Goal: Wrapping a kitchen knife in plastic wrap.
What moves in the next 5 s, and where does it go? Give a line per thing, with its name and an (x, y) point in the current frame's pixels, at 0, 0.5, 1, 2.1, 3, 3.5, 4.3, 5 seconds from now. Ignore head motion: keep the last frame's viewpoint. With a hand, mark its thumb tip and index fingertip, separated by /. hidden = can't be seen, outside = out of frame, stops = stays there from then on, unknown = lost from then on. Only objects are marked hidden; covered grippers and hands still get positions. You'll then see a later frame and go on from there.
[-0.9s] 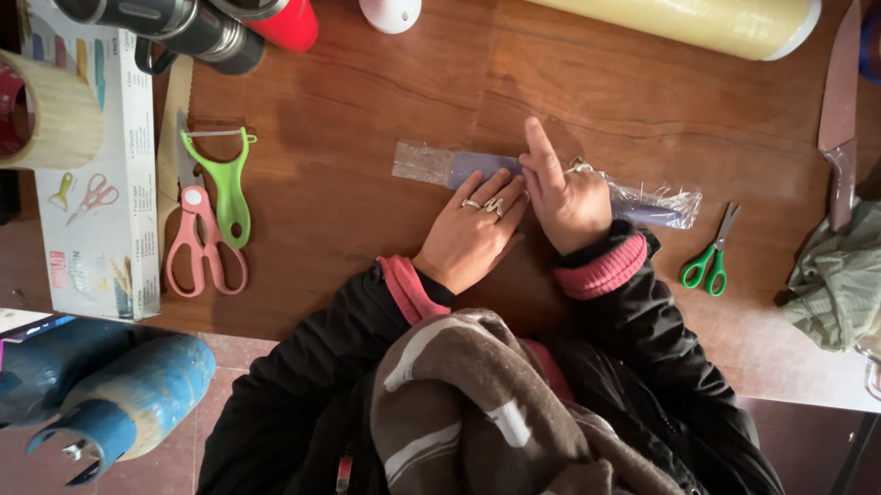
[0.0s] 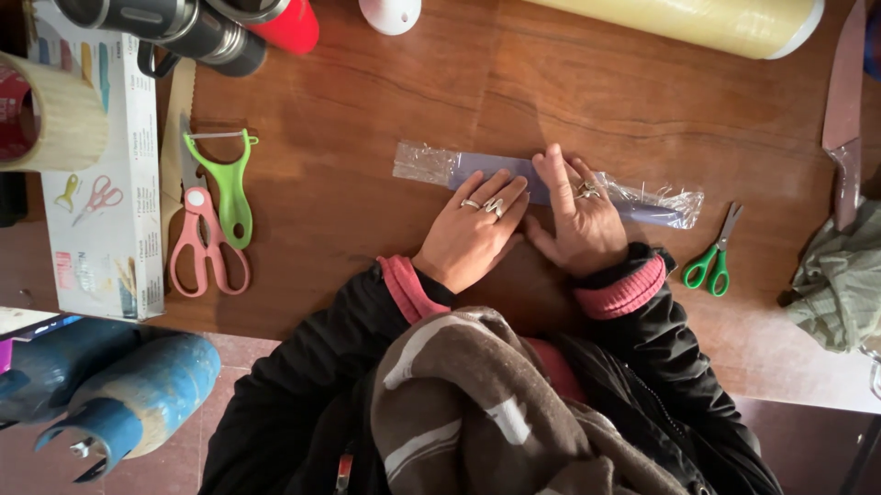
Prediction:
small green-handled scissors: (716, 253) (716, 253) (716, 253) (716, 253) (716, 253) (716, 253) (716, 253) (728, 275)
left hand: (519, 235)/(527, 193) (468, 149)/(477, 105) (467, 145)/(496, 112) (432, 167)/(449, 152) (560, 266)/(582, 174) (536, 277)/(527, 168) (494, 271)/(464, 160) (539, 244)/(562, 173)
right hand: (528, 218)/(554, 146) (529, 208)/(555, 149) (529, 207)/(555, 147) (525, 207)/(551, 147) (541, 232)/(600, 133) (498, 240)/(550, 141) (490, 237)/(554, 140) (630, 231)/(663, 197)

